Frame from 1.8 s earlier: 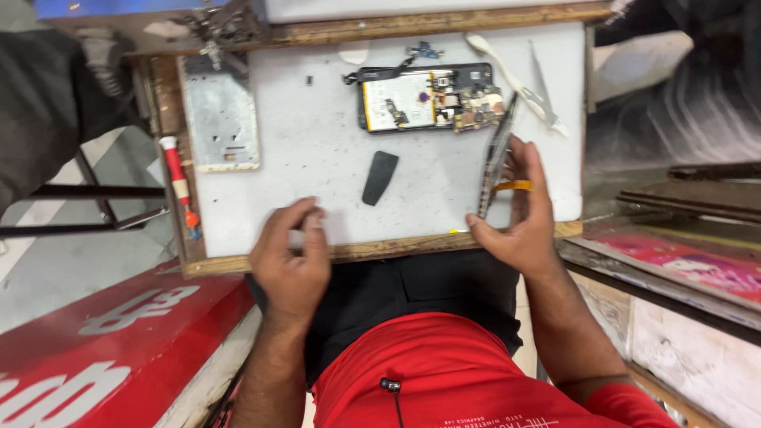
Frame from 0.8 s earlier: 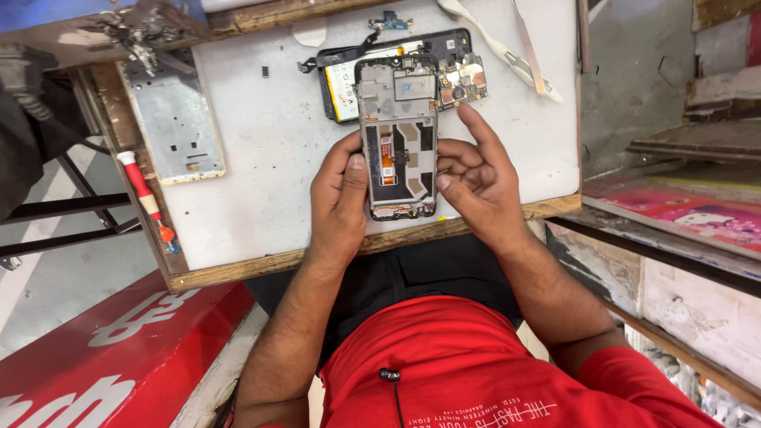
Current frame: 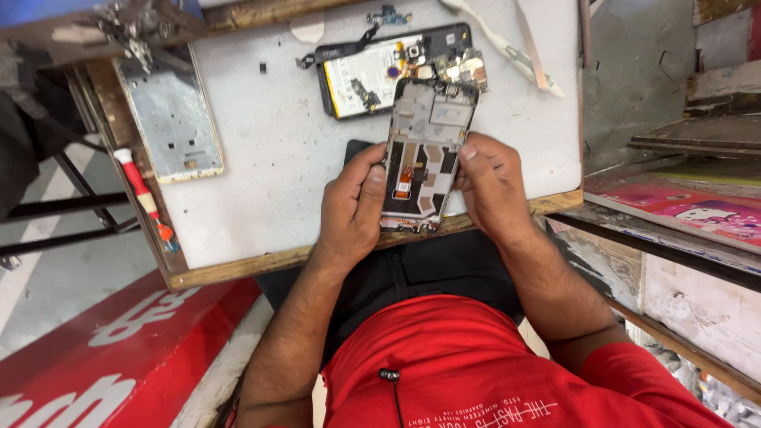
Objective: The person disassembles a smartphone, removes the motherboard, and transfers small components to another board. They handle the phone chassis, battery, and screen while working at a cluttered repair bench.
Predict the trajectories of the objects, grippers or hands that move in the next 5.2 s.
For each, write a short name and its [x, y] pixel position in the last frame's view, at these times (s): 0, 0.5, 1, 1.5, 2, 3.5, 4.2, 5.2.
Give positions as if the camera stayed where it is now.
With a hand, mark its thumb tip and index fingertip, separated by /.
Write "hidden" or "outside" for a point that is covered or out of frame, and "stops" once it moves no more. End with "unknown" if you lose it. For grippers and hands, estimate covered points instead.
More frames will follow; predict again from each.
phone screen assembly with orange flex cable: [426, 156] [430, 138] [432, 129] [419, 129] [410, 121] [455, 125] stops
black wedge-shaped piece with copper-patterned side: [357, 151] [357, 151] [357, 151] [357, 151] [357, 151] hidden [216, 204] [227, 206]
left hand: [379, 169]/[394, 147] [373, 190]/[364, 157] [410, 218]/[400, 194] [403, 209]/[391, 188] [400, 187]/[388, 177] [353, 175]/[352, 138] [210, 193]/[197, 182] [243, 213]/[234, 212]
right hand: [467, 148]/[458, 171] [453, 150]/[433, 140] [454, 148]/[435, 139] [441, 143]/[420, 130] [429, 131]/[410, 120] [479, 143]/[455, 120] [477, 144]/[454, 126] [478, 148]/[455, 127]

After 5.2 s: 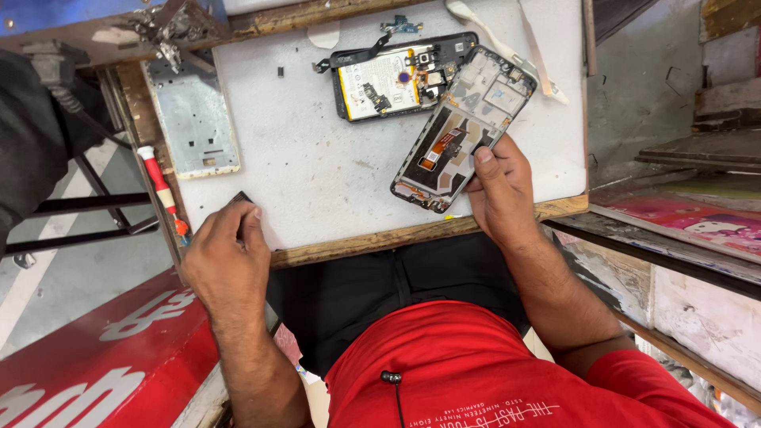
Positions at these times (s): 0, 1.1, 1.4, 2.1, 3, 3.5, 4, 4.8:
phone screen assembly with orange flex cable: [464, 131] [466, 134] [456, 131] [406, 165] [401, 166] [388, 150] [395, 157] [374, 95]
phone motherboard: [438, 81] [438, 81] [438, 81] [438, 81] [453, 77] [435, 174] [440, 174] [448, 193]
black wedge-shaped piece with copper-patterned side: [241, 201] [235, 215] stops
left hand: [256, 211]/[247, 209] [409, 196]/[402, 172] [398, 190]/[374, 149] [382, 212]/[400, 148] [447, 123]/[441, 62] [432, 218]/[414, 158] [363, 208]/[343, 137] [342, 135]/[301, 99]
right hand: [487, 151]/[465, 132] [488, 151]/[464, 136] [473, 157]/[456, 146] [521, 146]/[517, 137] [433, 189]/[441, 154] [481, 182]/[452, 144] [451, 182]/[443, 132] [465, 169]/[447, 165]

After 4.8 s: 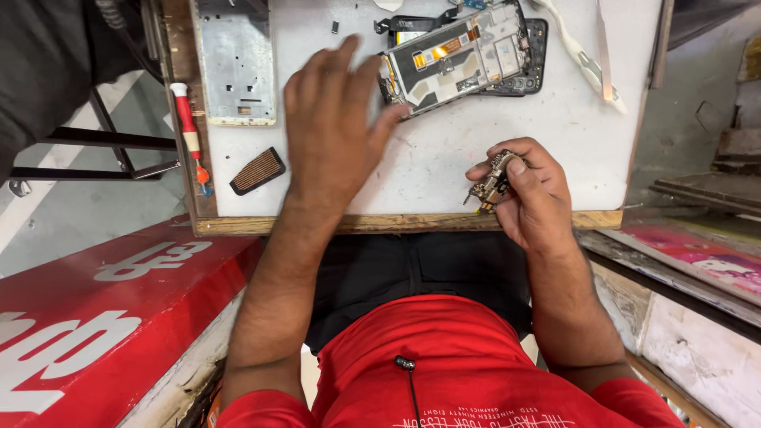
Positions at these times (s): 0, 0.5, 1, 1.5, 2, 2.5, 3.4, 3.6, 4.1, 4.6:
phone screen assembly with orange flex cable: [454, 59] [451, 93] stops
phone motherboard: [493, 182] [490, 169] [481, 172] [478, 179] [478, 182] [480, 183] [484, 185] [488, 188] [495, 193] [495, 201]
left hand: [395, 104]/[363, 57] [200, 2]/outside unknown
right hand: [515, 160]/[495, 153] [500, 164]/[501, 138] [486, 176]/[487, 148] [482, 178]/[471, 159] [482, 179]/[469, 163] [485, 179]/[470, 165] [489, 180]/[476, 167] [491, 179]/[479, 170] [494, 180]/[488, 177] [495, 186]/[489, 185]

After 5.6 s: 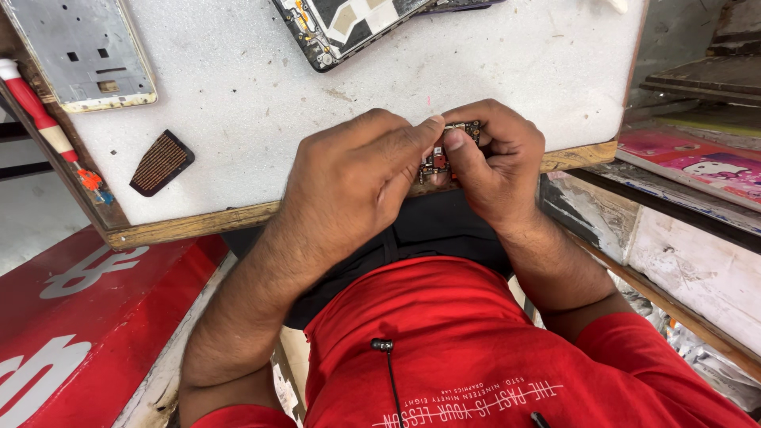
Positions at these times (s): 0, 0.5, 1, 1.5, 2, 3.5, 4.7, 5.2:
phone motherboard: [447, 150] [448, 148] [446, 151] [447, 148] [447, 146] [442, 145] [438, 136] [449, 104]
left hand: [423, 152]/[438, 123] [423, 148]/[435, 116] [425, 144]/[435, 119] [423, 144]/[437, 117] [420, 140]/[431, 118] [420, 142]/[434, 113] [407, 137]/[435, 107] [410, 107]/[444, 69]
right hand: [452, 129]/[443, 123] [460, 132]/[439, 121] [455, 134]/[441, 121] [461, 132]/[437, 120] [458, 129]/[437, 117] [456, 125]/[432, 116] [440, 114]/[428, 110] [456, 87]/[433, 74]

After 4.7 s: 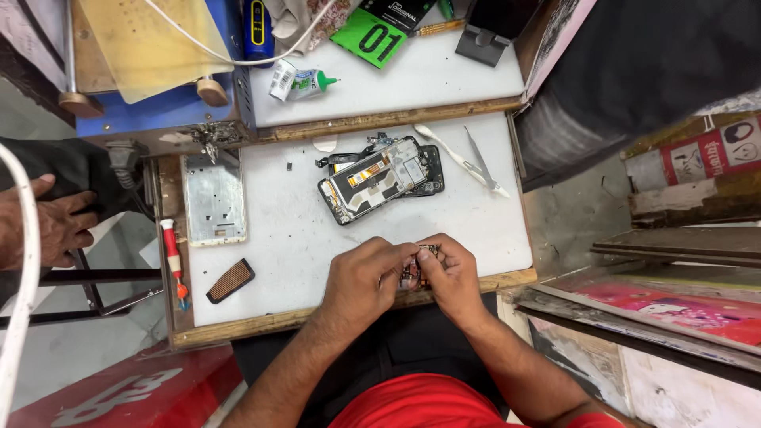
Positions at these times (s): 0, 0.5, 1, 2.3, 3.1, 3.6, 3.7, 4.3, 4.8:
phone motherboard: [419, 264] [423, 244] [416, 234] [429, 224] [412, 244] [412, 245] [411, 245] [409, 245] [408, 238]
left hand: [398, 263]/[413, 245] [399, 245]/[416, 226] [377, 228]/[388, 208] [425, 235]/[420, 219] [323, 205]/[323, 201] [295, 215]/[291, 208] [296, 221]/[292, 212] [288, 220]/[290, 214] [286, 202]/[282, 199]
right hand: [420, 251]/[412, 249] [427, 235]/[414, 228] [436, 234]/[419, 210] [436, 242]/[432, 211] [422, 250]/[413, 235] [419, 248]/[412, 236] stops

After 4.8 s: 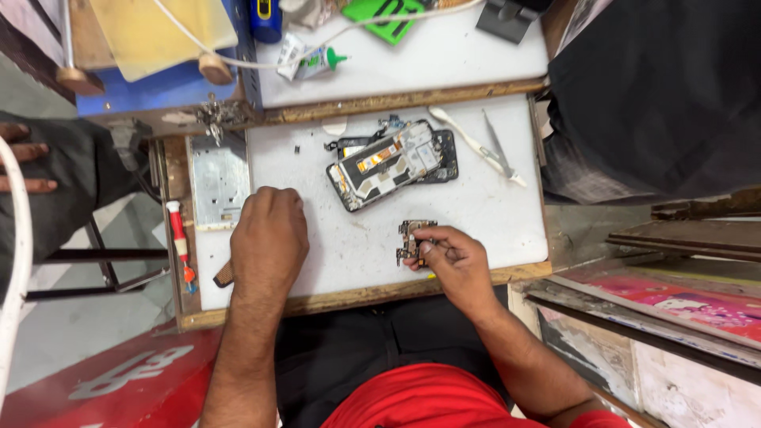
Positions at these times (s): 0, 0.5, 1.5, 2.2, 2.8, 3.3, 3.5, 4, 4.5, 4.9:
phone motherboard: [415, 241] [416, 238] [421, 243] [421, 246] [421, 252] [423, 251] stops
left hand: [296, 204]/[293, 201] [289, 183]/[284, 183] [294, 195]/[290, 190] [288, 207]/[291, 185] [380, 255]/[372, 214] [404, 251]/[410, 235] [407, 251]/[413, 233] [410, 251]/[416, 234] stops
right hand: [424, 246]/[416, 234] [425, 244]/[421, 218] [428, 246]/[429, 213] [431, 247]/[430, 216] [433, 249]/[428, 236] stops

